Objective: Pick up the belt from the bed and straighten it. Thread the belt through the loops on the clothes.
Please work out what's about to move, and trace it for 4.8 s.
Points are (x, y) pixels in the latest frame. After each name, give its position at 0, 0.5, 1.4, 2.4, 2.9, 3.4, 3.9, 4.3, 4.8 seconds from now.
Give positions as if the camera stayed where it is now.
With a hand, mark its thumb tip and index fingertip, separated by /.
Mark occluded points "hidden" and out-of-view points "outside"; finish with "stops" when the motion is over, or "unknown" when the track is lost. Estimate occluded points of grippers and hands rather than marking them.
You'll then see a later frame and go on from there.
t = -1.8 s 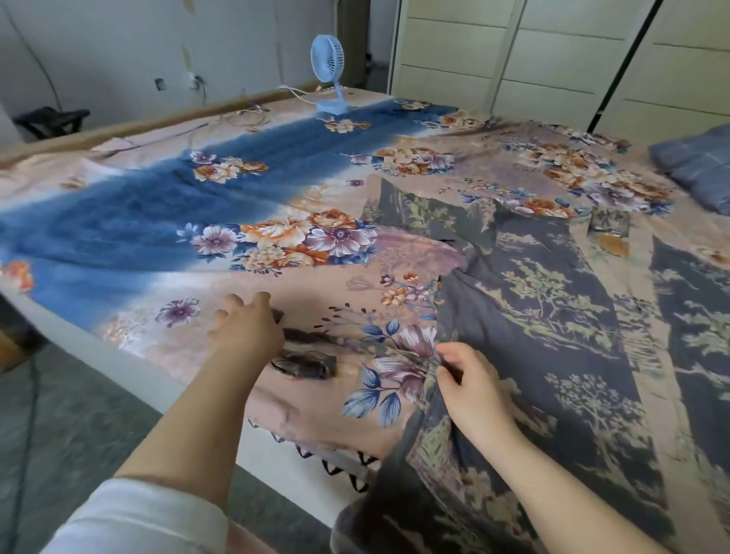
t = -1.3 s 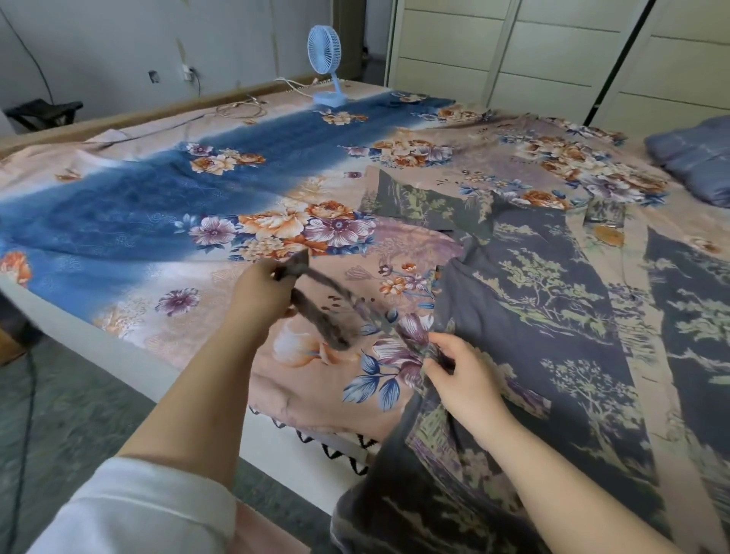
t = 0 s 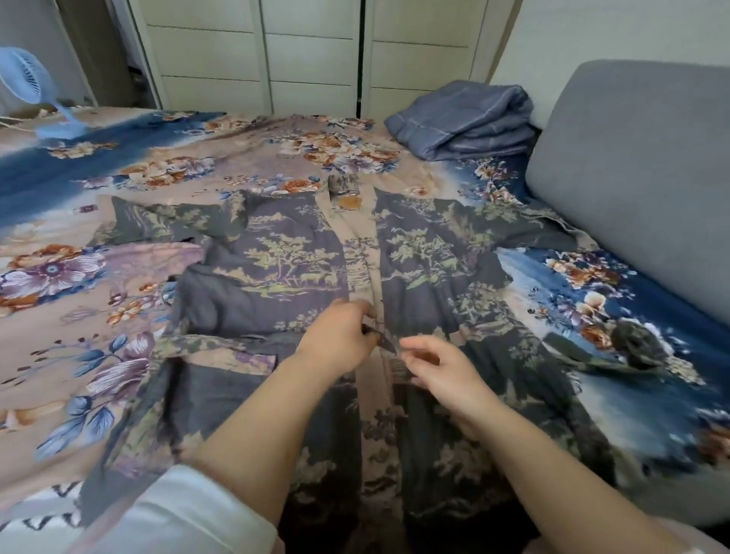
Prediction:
grey patterned fabric belt: (382, 336) (544, 325) (611, 345) (389, 302) (363, 290) (353, 282) (365, 280) (373, 273) (383, 286)
left hand: (376, 335)/(376, 314) (512, 356)/(516, 336) (530, 370)/(538, 352) (331, 357)/(346, 356) (333, 324)/(345, 299) (342, 306)/(338, 310) (367, 277)/(377, 291) (381, 274)/(389, 279) (367, 272)/(362, 301)
right hand: (403, 354)/(393, 341) (549, 332)/(535, 326) (604, 271)/(602, 261) (398, 292)/(404, 259) (358, 264)/(355, 259) (360, 259)/(352, 261) (360, 238)/(363, 262) (377, 253)/(363, 245) (435, 212)/(436, 231)

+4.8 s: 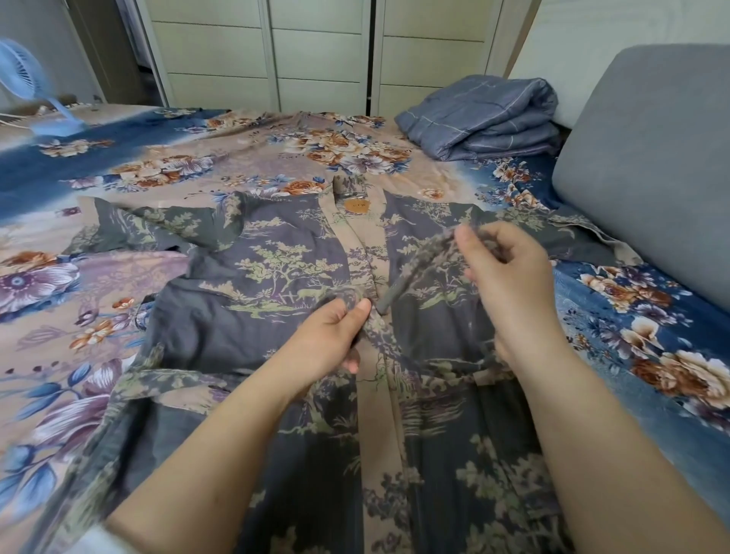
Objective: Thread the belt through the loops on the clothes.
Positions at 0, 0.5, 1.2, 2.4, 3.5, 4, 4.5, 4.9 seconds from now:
grey patterned fabric belt: (388, 331) (357, 317) (370, 320) (372, 350) (374, 361) (367, 314) (359, 356) (361, 364)
left hand: (369, 298)/(363, 332) (338, 274)/(364, 280) (369, 315)/(380, 300) (287, 333)/(286, 340) (345, 351)/(343, 357) (317, 276)/(325, 296) (271, 331)/(273, 337) (313, 299)/(314, 318)
right hand: (457, 225)/(457, 249) (356, 393)/(375, 402) (399, 297)/(379, 293) (448, 334)/(434, 318) (396, 346)/(410, 352) (388, 296)/(391, 295) (425, 341)/(423, 340) (401, 309)/(402, 291)

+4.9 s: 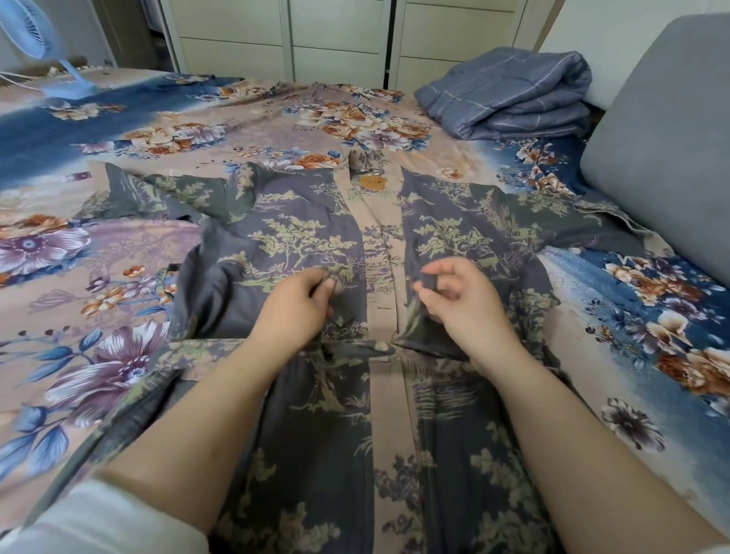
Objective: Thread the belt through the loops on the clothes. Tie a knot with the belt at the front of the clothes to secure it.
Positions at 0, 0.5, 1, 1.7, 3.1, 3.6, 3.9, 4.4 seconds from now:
grey patterned fabric belt: (376, 346) (357, 358) (365, 323) (375, 356) (398, 327) (378, 316) (386, 315) (404, 323)
left hand: (330, 277)/(329, 297) (315, 390)/(283, 349) (350, 289)/(333, 309) (325, 312)/(325, 325) (405, 337)/(395, 327) (405, 322)/(398, 350) (401, 319)/(412, 326) (400, 317)/(412, 321)
right hand: (420, 291)/(422, 273) (384, 331)/(408, 351) (379, 293)/(378, 297) (423, 341)/(420, 343) (421, 277)/(407, 287) (382, 297)/(377, 319) (393, 317)/(403, 306) (421, 302)/(425, 316)

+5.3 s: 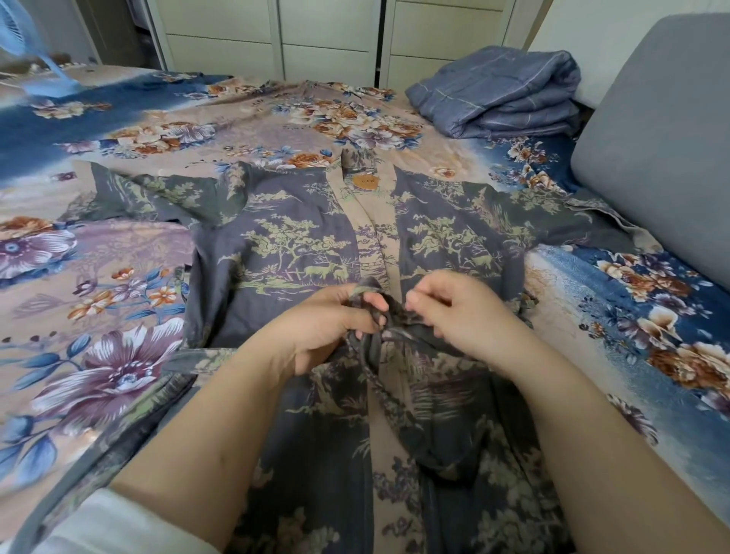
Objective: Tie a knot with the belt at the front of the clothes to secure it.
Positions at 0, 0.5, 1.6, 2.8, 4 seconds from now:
grey patterned fabric belt: (388, 329) (375, 319) (385, 304) (388, 329) (375, 325)
left hand: (374, 334)/(389, 311) (368, 323)/(389, 298) (336, 269)/(354, 277) (383, 348)/(402, 325) (375, 304)/(377, 300)
right hand: (407, 293)/(406, 307) (393, 315)/(380, 283) (415, 312)/(419, 289) (398, 287)/(387, 276) (392, 320)/(381, 322)

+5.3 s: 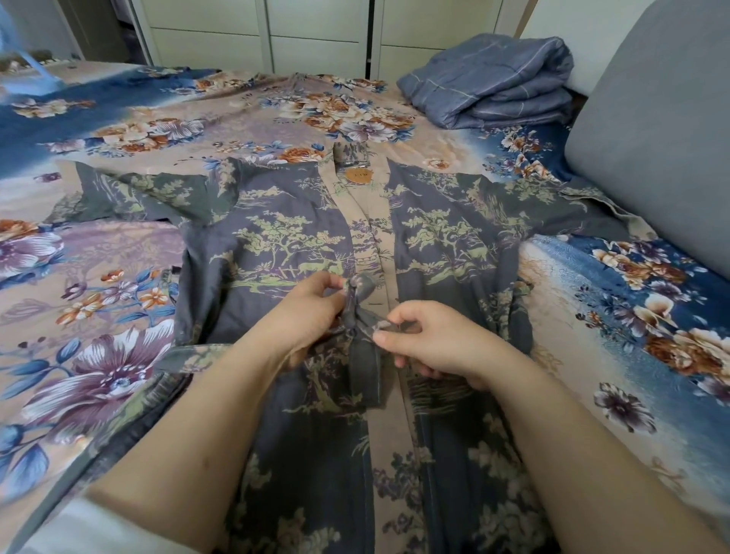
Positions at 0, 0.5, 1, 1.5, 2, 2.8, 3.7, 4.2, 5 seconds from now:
grey patterned fabric belt: (363, 322) (367, 329) (362, 333) (359, 330) (360, 334) (377, 334) (366, 343) (361, 345) (392, 341)
left hand: (344, 298)/(354, 293) (346, 293)/(352, 293) (360, 302)/(366, 285) (344, 292)/(357, 276) (357, 294)/(373, 277) (385, 320)/(391, 288) (365, 301)/(372, 279) (332, 318)/(343, 282) (389, 331)/(396, 317)
right hand: (371, 332)/(379, 336) (415, 374)/(432, 366) (356, 311)/(363, 295) (380, 327)/(376, 314) (348, 340)/(358, 316) (396, 314)/(380, 301) (370, 325)/(376, 311) (357, 359)/(358, 338) (408, 303)/(400, 288)

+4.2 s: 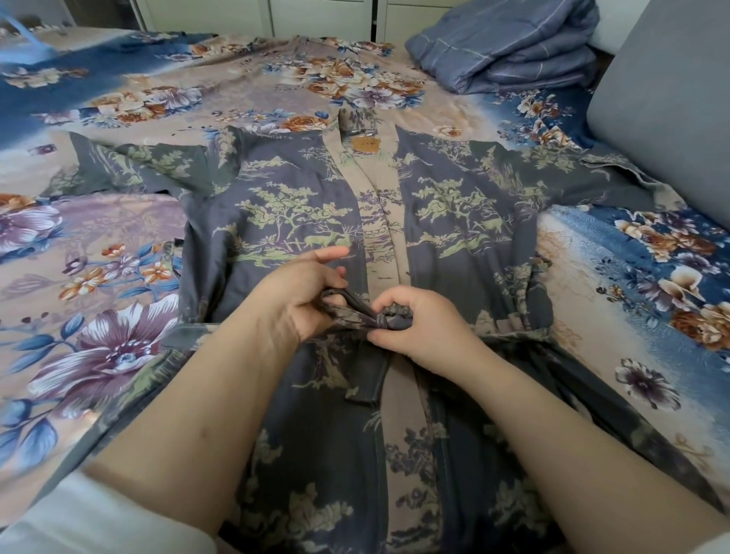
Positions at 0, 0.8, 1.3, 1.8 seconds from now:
grey patterned fabric belt: (371, 320) (403, 315) (403, 322) (383, 323)
left hand: (340, 292)/(352, 254) (400, 306)/(408, 290) (393, 313)/(395, 316) (366, 277)/(366, 276)
right hand: (366, 334)/(368, 313) (420, 276)/(412, 261) (433, 283)/(442, 275) (441, 275)/(431, 266)

